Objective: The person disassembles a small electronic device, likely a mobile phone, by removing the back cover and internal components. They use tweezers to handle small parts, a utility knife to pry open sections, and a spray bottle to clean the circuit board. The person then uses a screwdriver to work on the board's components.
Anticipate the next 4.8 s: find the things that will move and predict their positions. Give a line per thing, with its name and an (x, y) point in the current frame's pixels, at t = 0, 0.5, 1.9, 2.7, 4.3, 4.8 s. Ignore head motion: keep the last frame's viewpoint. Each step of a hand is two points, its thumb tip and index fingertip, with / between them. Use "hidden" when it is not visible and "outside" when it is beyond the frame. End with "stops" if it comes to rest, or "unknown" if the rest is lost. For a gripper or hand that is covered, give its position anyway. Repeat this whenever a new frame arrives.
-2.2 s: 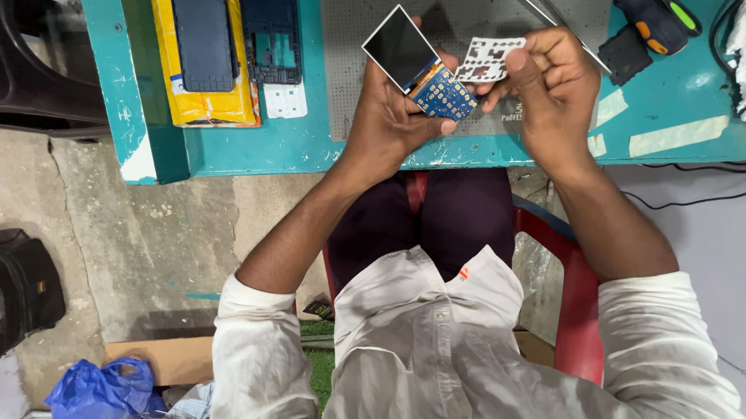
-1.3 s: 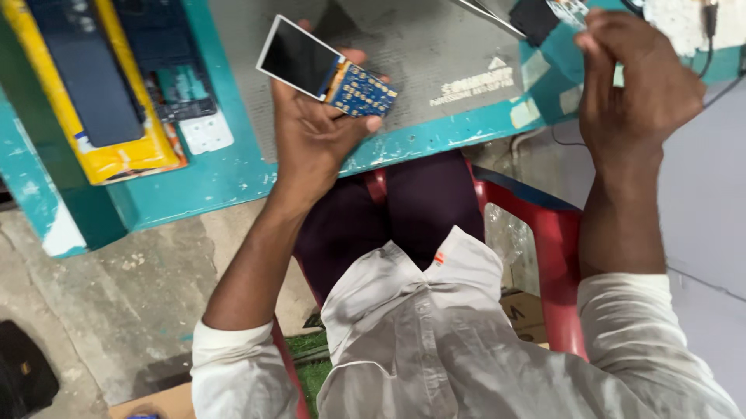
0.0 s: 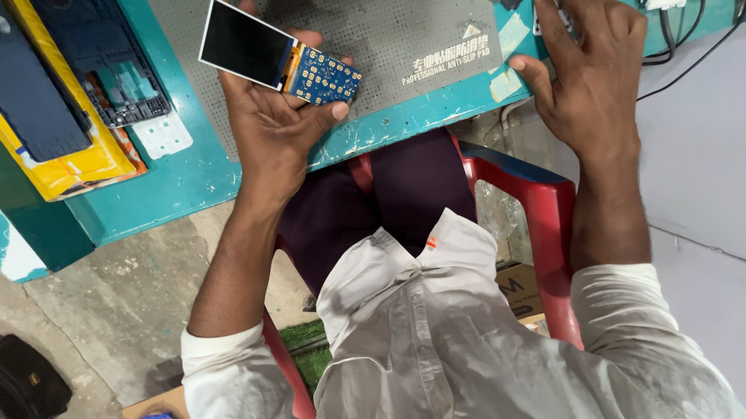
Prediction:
white keypad dome sheet: (548, 16) hidden hidden outside stops
left hand: (346, 103)/(246, 16) (347, 98)/(252, 21) (345, 98)/(257, 26) (342, 98)/(254, 23) (306, 70)/outside (302, 72)/outside
right hand: (517, 64)/(538, 2) (511, 65)/(540, 5) (520, 63)/(536, 26) (579, 33)/(564, 32) (408, 1)/outside unknown

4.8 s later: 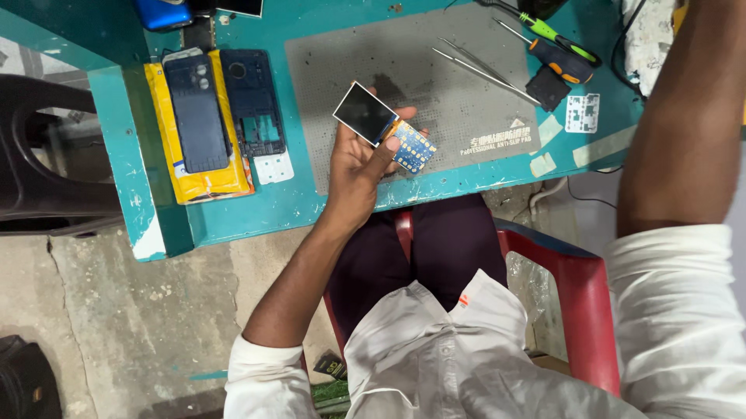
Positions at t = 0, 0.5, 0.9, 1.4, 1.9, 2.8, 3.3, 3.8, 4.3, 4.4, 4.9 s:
clear spray bottle with white nozzle: hidden outside (573, 11) (515, 99) (521, 98) (540, 124) (571, 163) (475, 201) (469, 198) stops
left hand: (396, 139)/(372, 89) (402, 141)/(384, 99) (397, 135)/(376, 99) (393, 138)/(371, 101) (392, 139)/(369, 103) (393, 137)/(368, 97) (391, 137)/(365, 99) (391, 135)/(370, 100) (388, 133)/(372, 96) (388, 134)/(372, 96) (389, 134)/(375, 103)

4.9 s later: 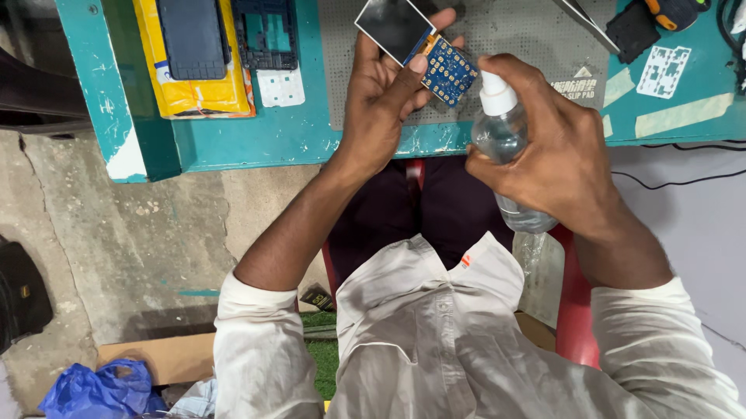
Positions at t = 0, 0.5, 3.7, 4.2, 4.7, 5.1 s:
blue phone circuit board with screen: (421, 49) (417, 47) (418, 46) (429, 43) (435, 64) (444, 60)
clear spray bottle with white nozzle: (511, 151) (511, 150) hidden outside outside hidden
green and black toothbrush: hidden hidden hidden (650, 44) (588, 83) (563, 61)
left hand: (421, 58)/(407, 13) (417, 59)/(406, 10) (420, 54)/outside (430, 51)/outside (435, 73)/(421, 12) (443, 67)/(430, 5)

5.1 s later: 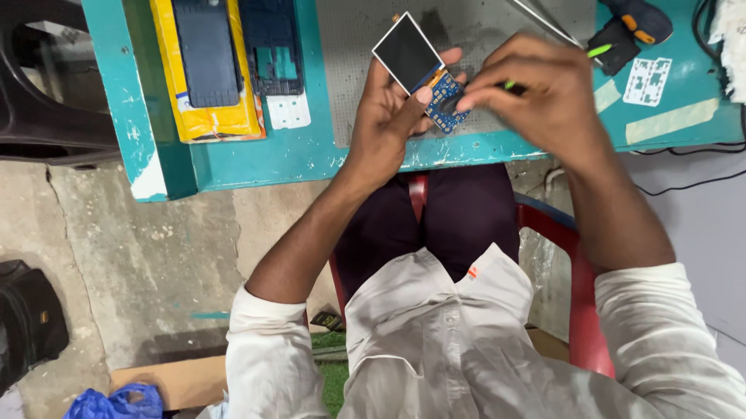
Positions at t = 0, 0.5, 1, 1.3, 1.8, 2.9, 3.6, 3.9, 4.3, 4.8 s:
blue phone circuit board with screen: (430, 80) (441, 88) (440, 89) (439, 89) (434, 84) (434, 84) (438, 87) stops
green and black toothbrush: (530, 77) (534, 70) (529, 77) (529, 90) (546, 79) (545, 66) (544, 74) (540, 73) (532, 89) (539, 84)
left hand: (429, 86)/(416, 34) (437, 99)/(429, 52) (435, 91)/(427, 43) (435, 92)/(427, 43) (426, 87)/(421, 41) (427, 89)/(424, 47) (432, 90)/(426, 44) (437, 93)/(429, 47) (437, 95)/(429, 43) (437, 92)/(431, 51)
right hand: (462, 100)/(474, 87) (458, 98)/(469, 84) (453, 102)/(479, 78) (460, 116)/(479, 83) (459, 127)/(478, 75) (470, 96)/(498, 60) (466, 114)/(487, 71) (459, 104)/(481, 57) (453, 125)/(471, 84) (463, 117)/(486, 77)

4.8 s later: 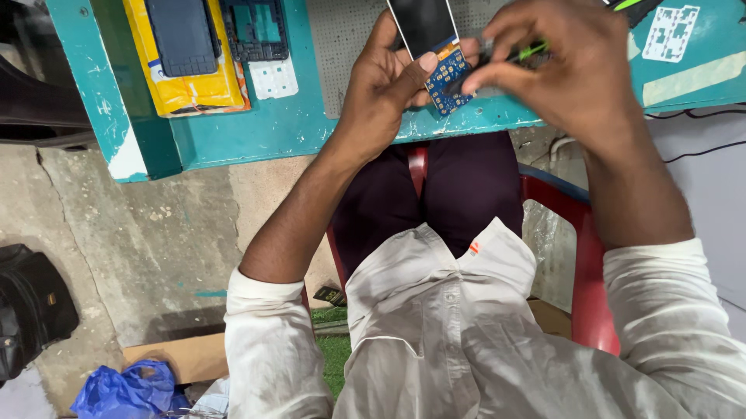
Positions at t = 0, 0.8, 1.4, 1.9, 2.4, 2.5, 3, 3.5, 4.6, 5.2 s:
green and black toothbrush: (550, 41) (553, 50) (555, 49) (564, 20) (556, 22) (547, 35) (550, 28) (545, 38) (536, 52) (541, 48)
left hand: (435, 56)/(427, 8) (430, 53)/(421, 0) (436, 55)/outside (440, 57)/outside (439, 64)/(432, 9) (439, 65)/(430, 4) (439, 55)/(433, 12) (402, 32)/(425, 7) (443, 62)/(431, 9) (445, 72)/(428, 2)
right hand: (464, 83)/(490, 36) (479, 93)/(499, 46) (476, 101)/(495, 44) (475, 56)/(511, 5) (465, 61)/outside (456, 76)/(485, 16) (457, 61)/outside (445, 68)/outside (449, 100)/(467, 11) (457, 99)/(490, 49)

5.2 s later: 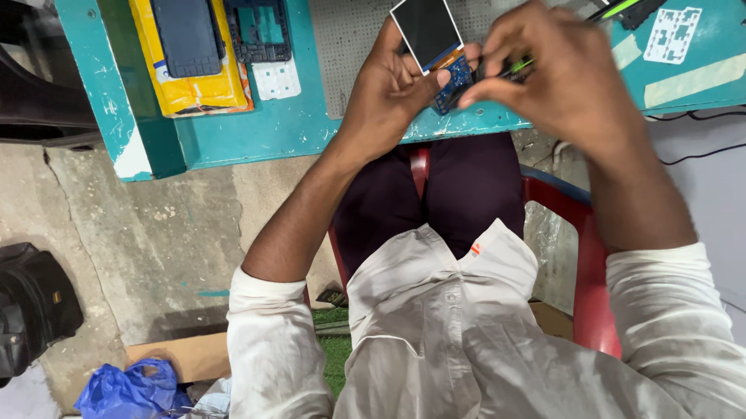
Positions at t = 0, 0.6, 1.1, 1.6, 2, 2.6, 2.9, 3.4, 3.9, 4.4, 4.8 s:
blue phone circuit board with screen: (444, 61) (438, 60) (435, 58) (434, 48) (435, 47) (436, 55) (437, 51) (436, 53) (438, 53) (431, 63) (433, 61)
green and black toothbrush: (541, 54) (525, 58) (544, 38) (536, 45) (541, 42) (542, 59) (557, 43) (545, 57) (584, 14) (549, 40) (558, 30)
left hand: (447, 77)/(430, 8) (446, 70)/(426, 1) (438, 69)/(420, 6) (436, 60)/outside (437, 61)/outside (439, 65)/outside (440, 63)/(428, 12) (441, 64)/(428, 8) (441, 67)/outside (436, 75)/(414, 2) (435, 72)/(415, 15)
right hand: (458, 103)/(491, 55) (451, 113)/(474, 65) (466, 92)/(497, 38) (458, 109)/(480, 51) (455, 106)/(476, 51) (454, 126)/(473, 72) (462, 112)/(477, 50) (461, 115)/(477, 56) (477, 82)/(500, 16) (462, 102)/(483, 44) (465, 82)/(498, 34)

